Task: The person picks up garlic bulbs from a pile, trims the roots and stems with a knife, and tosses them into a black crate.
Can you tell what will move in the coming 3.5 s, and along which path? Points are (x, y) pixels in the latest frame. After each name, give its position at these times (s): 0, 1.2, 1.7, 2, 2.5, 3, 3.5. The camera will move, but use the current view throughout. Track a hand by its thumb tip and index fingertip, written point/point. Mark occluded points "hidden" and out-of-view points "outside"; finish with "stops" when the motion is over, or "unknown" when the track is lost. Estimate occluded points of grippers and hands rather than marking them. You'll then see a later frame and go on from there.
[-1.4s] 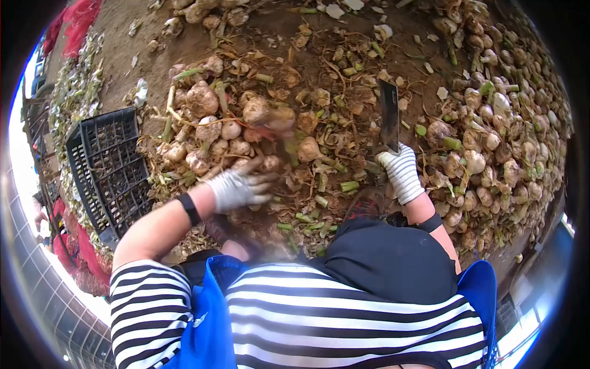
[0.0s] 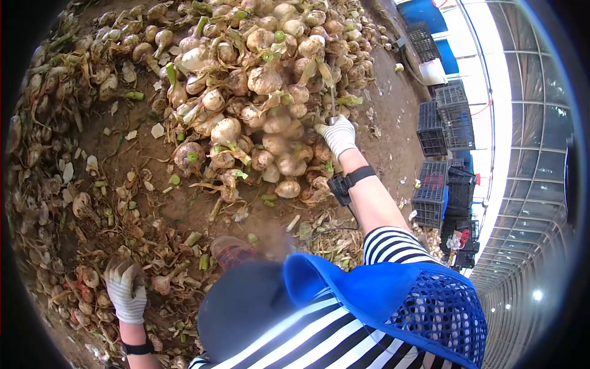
steel cleaver knife: (333, 103) (137, 243) (159, 212) (155, 204) (146, 184) (131, 278) (140, 280)
garlic bulb with green stem: hidden (131, 268) (104, 274) (91, 151) hidden hidden hidden
round garlic bulb: (81, 205) (81, 205) (81, 205) (81, 205) (82, 209) (123, 253) (117, 281)
left hand: (134, 277)/(135, 266) (134, 268)/(128, 246) (105, 265)/(96, 258) (50, 209)/(55, 156) (84, 224)/(68, 198) (144, 264)/(131, 244) (148, 285)/(119, 273)
right hand: (319, 126)/(331, 123) (173, 241)/(167, 229) (189, 227)/(186, 213) (184, 223)/(183, 214) (171, 215)/(169, 205) (160, 256)/(154, 246) (160, 252)/(157, 243)

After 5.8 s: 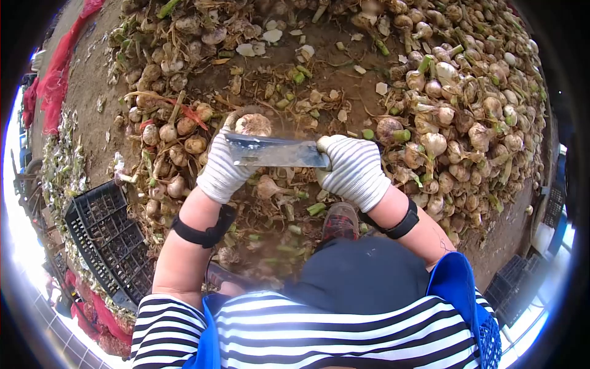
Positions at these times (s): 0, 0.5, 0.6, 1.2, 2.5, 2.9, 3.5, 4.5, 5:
steel cleaver knife: (275, 152) (324, 126) (321, 110) (299, 141) (302, 133) (316, 104) (343, 111) (260, 164) (321, 102)
pinkish garlic bulb: (253, 127) (255, 153) (240, 134) (234, 150) hidden hidden hidden hidden hidden
large pale garlic bulb: hidden hidden hidden hidden (260, 165) (228, 124) (538, 85) hidden hidden
tan garlic bulb with green stem: hidden hidden hidden hidden (209, 162) hidden hidden (262, 141) (220, 120)
left hand: (258, 139)/(256, 110) (263, 146)/(253, 118) (260, 138)/(239, 110) (249, 148)/(251, 132) (249, 159)/(268, 136) (235, 129)/(232, 121) (256, 153)/(290, 118) (293, 171)/(274, 131) (235, 122)/(232, 113)
right hand: (324, 162)/(325, 155) (348, 152)/(349, 145) (343, 151)/(343, 146) (326, 171)/(327, 166) (337, 152)/(338, 147) (311, 159)/(308, 154) (336, 154)/(333, 146) (315, 167)/(318, 157) (314, 156)/(311, 153)

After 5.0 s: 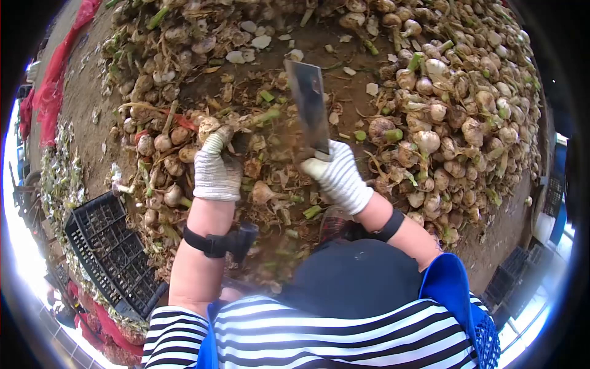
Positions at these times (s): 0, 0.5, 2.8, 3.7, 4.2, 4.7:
steel cleaver knife: (310, 106) (325, 134) (117, 88) (268, 157) (247, 150) (216, 185)
tan garlic bulb with green stem: (211, 129) (498, 103) hidden hidden hidden hidden
brown garlic bulb with long stem: hidden hidden hidden hidden (87, 102) (132, 193)
left hand: (225, 130)/(223, 121) (336, 118)/(332, 110) (66, 158)/(70, 147) (171, 147)/(168, 130) (71, 103)/(76, 98) (133, 212)/(128, 170)
right hand: (305, 160)/(303, 157) (313, 164)/(310, 155) (129, 142)/(131, 137) (258, 196)/(259, 191) (246, 195)/(252, 186) (227, 214)/(230, 210)

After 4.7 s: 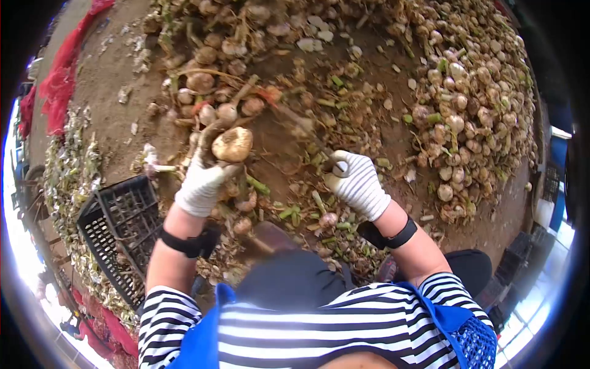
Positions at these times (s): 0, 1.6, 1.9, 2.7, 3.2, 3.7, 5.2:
steel cleaver knife: (318, 146) (331, 161) (411, 124) (294, 169) (263, 177) (330, 130) (329, 110)
red plastic string: (267, 94) (267, 94) (267, 94) (267, 94) (267, 94) (267, 94) (164, 110)
brown garlic bulb with long stem: (232, 145) (331, 88) hidden hidden hidden hidden hidden
pinkish garlic bulb with pale stem: (328, 220) hidden hidden (281, 143) (280, 154) (250, 134) hidden
left hand: (234, 165)/(225, 122) (310, 131)/(319, 111) (336, 214)/(357, 193) (285, 171)/(288, 147) (268, 147)/(281, 139) (256, 136)/(260, 126) (162, 136)/(156, 109)
right hand: (331, 172)/(329, 169) (325, 190)/(324, 185) (384, 155)/(387, 150) (334, 181)/(336, 174) (310, 183)/(311, 173) (328, 171)/(325, 166) (331, 153)/(330, 151)

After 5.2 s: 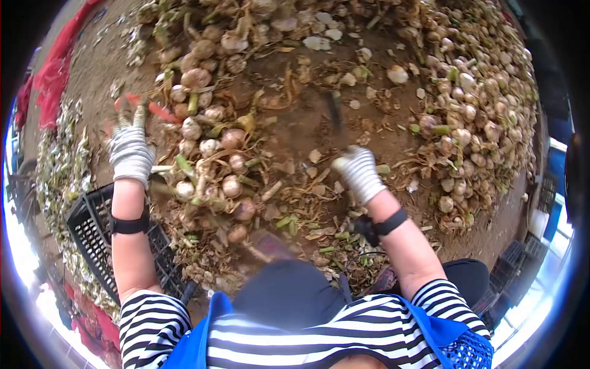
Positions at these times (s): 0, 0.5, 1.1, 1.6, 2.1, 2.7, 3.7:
steel cleaver knife: (335, 115) (333, 128) (255, 172) (327, 137) (295, 166) (324, 140) (282, 169)
garlic bulb with green stem: hidden hidden (249, 147) (240, 150) (234, 161) hidden hidden
round white garlic bulb: (192, 128) (192, 128) (192, 128) (192, 128) (192, 128) (191, 130) (251, 185)
left hand: (152, 137)/(146, 108) (235, 124)/(255, 112) (264, 166)/(263, 136) (261, 166)/(242, 130) (247, 148)/(254, 136) (194, 139)/(185, 115) (275, 199)/(271, 177)
right hand: (335, 162)/(333, 159) (328, 169)/(330, 160) (302, 181)/(304, 175) (340, 172)/(341, 166) (302, 195)/(304, 188) (323, 178)/(323, 170) (318, 188)/(319, 176)

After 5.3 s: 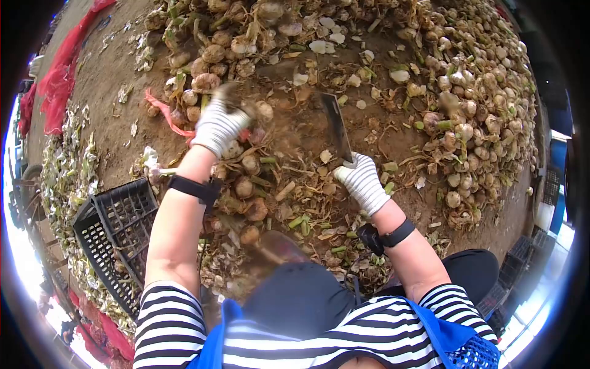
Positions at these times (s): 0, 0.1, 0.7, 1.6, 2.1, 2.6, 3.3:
steel cleaver knife: (336, 127) (348, 125) (334, 118) (350, 142) (317, 128) (360, 137) (364, 131)
red plastic string: (168, 115) (168, 115) (168, 115) (168, 115) (168, 115) (168, 115) (87, 135)
tan garlic bulb with thick stem: (263, 112) (263, 112) (282, 103) (285, 143) (269, 129) hidden hidden
left hand: (253, 102)/(239, 88) (252, 100)/(230, 81) (282, 109)/(275, 91) (285, 146)/(284, 121) (274, 133)/(276, 123) (272, 153)/(281, 133) (38, 190)/(34, 189)
right hand: (334, 169)/(333, 161) (343, 166)/(343, 156) (353, 160)/(353, 157) (362, 175)/(366, 164) (317, 177)/(313, 174) (349, 176)/(349, 170) (351, 169)/(352, 163)

